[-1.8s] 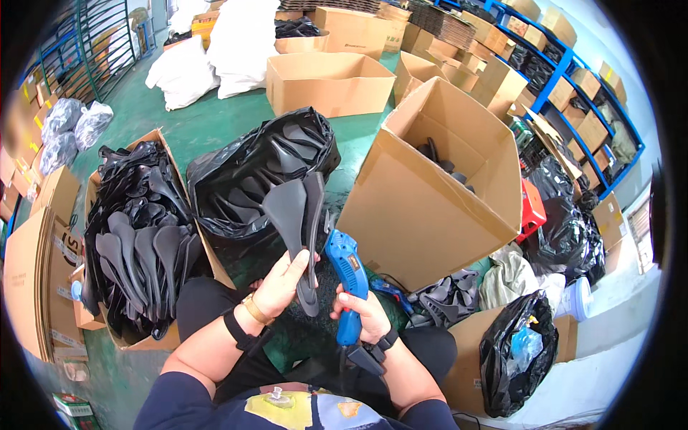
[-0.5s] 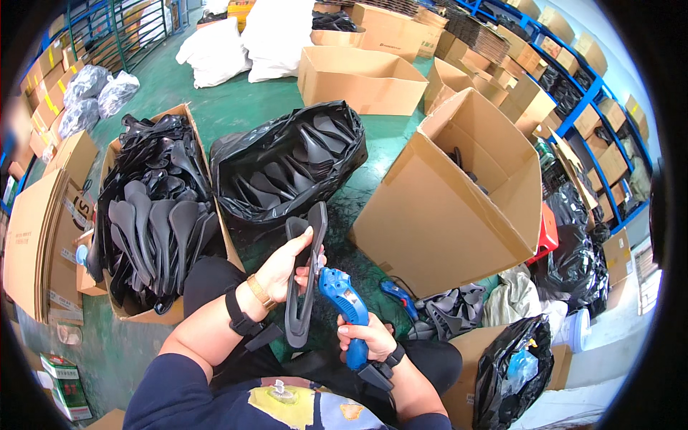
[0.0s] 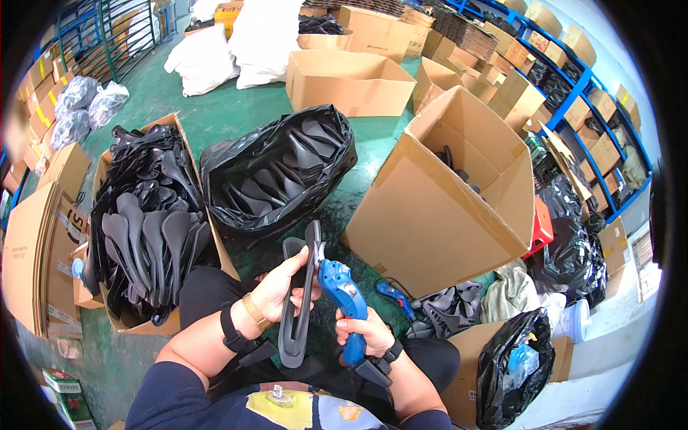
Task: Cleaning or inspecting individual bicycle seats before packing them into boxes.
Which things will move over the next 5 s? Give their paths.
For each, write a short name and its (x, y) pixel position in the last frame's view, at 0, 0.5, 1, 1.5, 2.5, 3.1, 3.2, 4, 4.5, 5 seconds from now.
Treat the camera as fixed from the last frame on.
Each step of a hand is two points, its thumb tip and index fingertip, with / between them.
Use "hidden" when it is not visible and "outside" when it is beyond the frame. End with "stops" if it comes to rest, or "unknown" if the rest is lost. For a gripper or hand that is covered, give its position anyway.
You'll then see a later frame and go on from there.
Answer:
blue electric scissors: (347, 301) (357, 298) (358, 303) (383, 268) (361, 295) (348, 301) (348, 301) (353, 297) (374, 267) (355, 302)
black split bicycle seat pad: (301, 292) (304, 289) (303, 291) (337, 278) (293, 231) (302, 235) (305, 233) (285, 222) (328, 243) (292, 206)
left hand: (307, 249)/(314, 274) (310, 250)/(323, 272) (313, 258)/(323, 279) (338, 291)/(333, 268) (306, 236)/(310, 244) (309, 239)/(317, 253) (308, 242)/(318, 248) (306, 248)/(315, 231) (332, 291)/(346, 266) (290, 220)/(300, 210)
right hand: (340, 323)/(337, 317) (349, 324)/(346, 317) (352, 328)/(346, 321) (367, 299)/(372, 283) (352, 321)/(349, 316) (340, 328)/(338, 321) (340, 328)/(338, 321) (345, 324)/(343, 317) (363, 294)/(364, 283) (349, 328)/(346, 322)

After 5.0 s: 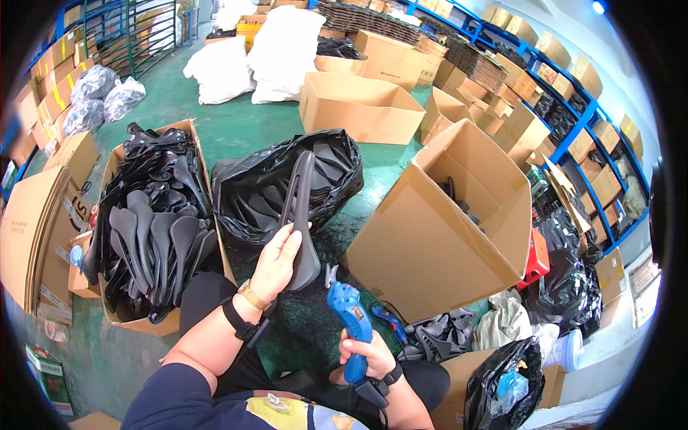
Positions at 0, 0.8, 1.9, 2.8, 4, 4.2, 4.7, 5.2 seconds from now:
blue electric scissors: (353, 318) (347, 322) (372, 303) (395, 283) (357, 306) (351, 315) (346, 322) (347, 322)
black split bicycle seat pad: (301, 223) (326, 251) (331, 278) (317, 271) (297, 232) (299, 220) (311, 222) (310, 220)
left hand: (298, 235)/(307, 227) (316, 258)/(328, 252) (325, 281)/(336, 263) (353, 310)/(359, 309) (319, 247)/(327, 246) (312, 237)/(320, 228) (318, 248)/(330, 231) (317, 248)/(330, 232)
right hand: (345, 342)/(342, 337) (339, 347)/(336, 340) (358, 326)/(358, 319) (375, 304)/(380, 295) (345, 331)/(343, 324) (340, 341)/(339, 333) (337, 346)/(333, 340) (340, 348)/(336, 341)

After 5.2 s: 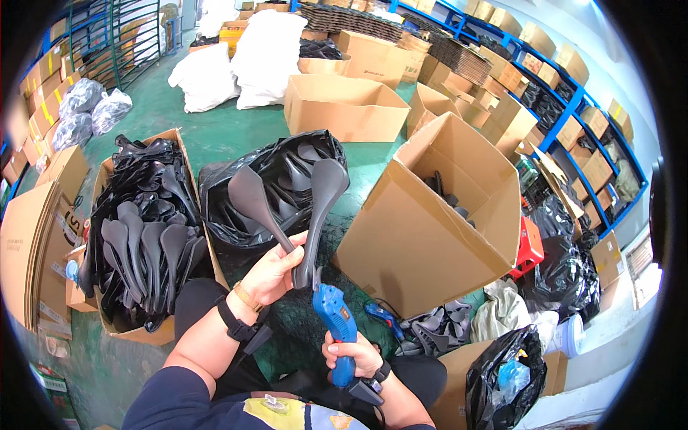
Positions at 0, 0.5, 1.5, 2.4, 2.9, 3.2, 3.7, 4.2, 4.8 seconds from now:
blue electric scissors: (338, 321) (337, 321) (400, 281) (375, 291) (344, 305) (352, 301) (340, 313) (349, 307) (340, 313)
black split bicycle seat pad: (295, 221) (302, 227) (322, 259) (310, 272) (303, 278) (303, 274) (305, 258) (308, 259) (311, 262)
left hand: (302, 249)/(315, 232) (306, 257)/(320, 239) (322, 295)/(336, 279) (299, 231)/(305, 230) (296, 233)/(308, 235) (303, 241)/(317, 235) (309, 242)/(320, 242) (311, 246)/(316, 255) (315, 256)/(319, 264)
right hand: (332, 348)/(329, 340) (329, 347)/(327, 342) (384, 298)/(382, 293) (364, 309)/(363, 301) (334, 328)/(332, 322) (341, 323)/(339, 316) (331, 337)/(330, 330) (340, 331)/(337, 325) (332, 337)/(329, 332)

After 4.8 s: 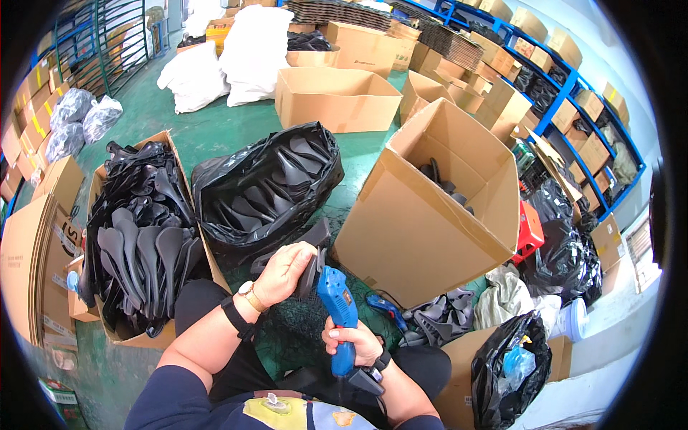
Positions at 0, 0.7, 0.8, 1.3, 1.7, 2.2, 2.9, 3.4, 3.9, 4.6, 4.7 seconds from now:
blue electric scissors: (340, 307) (363, 278) (372, 274) (370, 277) (373, 284) (353, 300) (320, 322) (330, 311) (326, 325) (332, 307) (332, 306)
black split bicycle seat pad: (306, 258) (318, 265) (323, 261) (315, 252) (323, 252) (277, 230) (266, 226) (277, 231) (284, 230) (293, 250) (294, 249)
left hand: (310, 252)/(315, 259) (311, 264)/(307, 253) (294, 251)/(281, 241) (306, 263)/(311, 249) (309, 267)/(312, 247) (277, 225)/(290, 231) (259, 220)/(285, 223) (277, 232)/(301, 221) (283, 233)/(308, 218) (299, 260)/(309, 264) (299, 262)/(308, 268)
right hand: (332, 332)/(329, 328) (349, 300)/(353, 289) (356, 297)/(361, 288) (354, 298)/(358, 286) (357, 306)/(366, 288) (346, 325)/(341, 319) (318, 347)/(314, 340) (325, 336)/(322, 330) (324, 350)/(320, 344) (325, 332)/(323, 326) (326, 331)/(324, 325)

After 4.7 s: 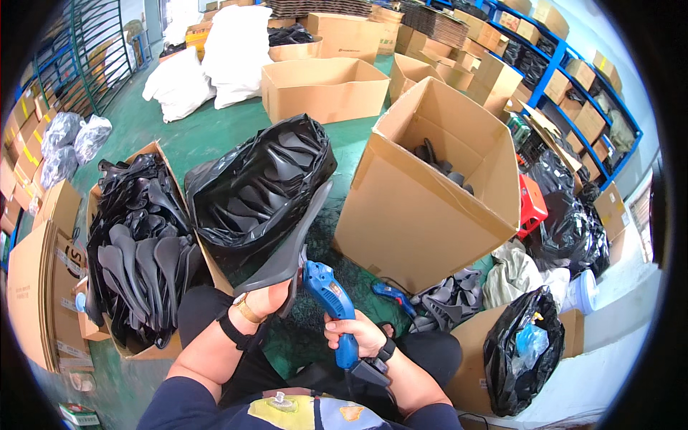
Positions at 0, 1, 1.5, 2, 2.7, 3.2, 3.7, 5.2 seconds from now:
blue electric scissors: (333, 301) (349, 281) (381, 270) (370, 273) (445, 244) (424, 245) (388, 261) (361, 284)
black split bicycle seat pad: (288, 247) (295, 280) (301, 246) (322, 248) (409, 158) hidden hidden hidden
black split bicycle seat pad: hidden hidden (162, 269) (162, 269) (162, 269) (178, 266) (157, 211) (251, 241)
left hand: (295, 259)/(305, 265) (303, 281)/(316, 285) (293, 256)/(283, 225) (305, 291)/(290, 235) (185, 256)/(180, 242) (175, 296)/(172, 266) (214, 246)/(215, 235) (273, 258)/(287, 266)
right hand: (329, 327)/(327, 321) (338, 304)/(339, 298) (368, 293)/(367, 283) (358, 297)/(358, 282) (429, 260)/(422, 235) (408, 270)/(404, 255) (381, 285)/(377, 273) (361, 311)/(354, 303)

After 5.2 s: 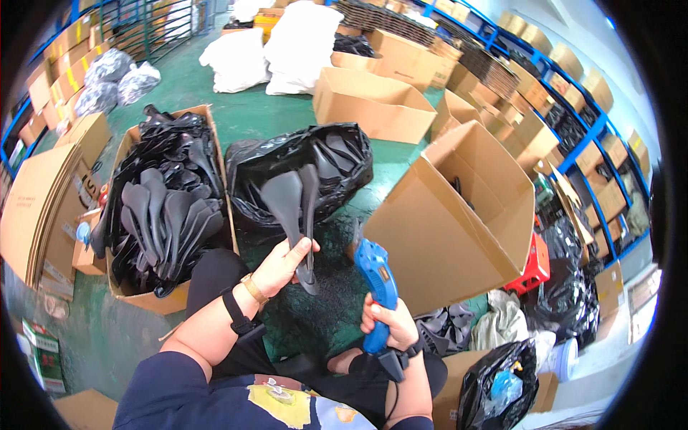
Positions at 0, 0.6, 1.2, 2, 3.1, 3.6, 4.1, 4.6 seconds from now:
blue electric scissors: (380, 284) (364, 329) (336, 320) (343, 297) (334, 319) (347, 298) (341, 311) (347, 311)
black split bicycle seat pad: (296, 217) (307, 219) (305, 231) (312, 258) (295, 286) (299, 293) stops
left hand: (308, 239)/(315, 251) (309, 242)/(323, 247) (303, 243)/(323, 252) (329, 280)/(338, 284) (299, 248)/(309, 265) (308, 256)/(315, 276) stops
right hand: (374, 308)/(368, 300) (363, 352)/(359, 347) (332, 344)/(327, 337) (333, 310)/(330, 298) (328, 342)/(325, 335) (339, 320)/(336, 313) (332, 332)/(330, 327) (338, 334)/(334, 328)

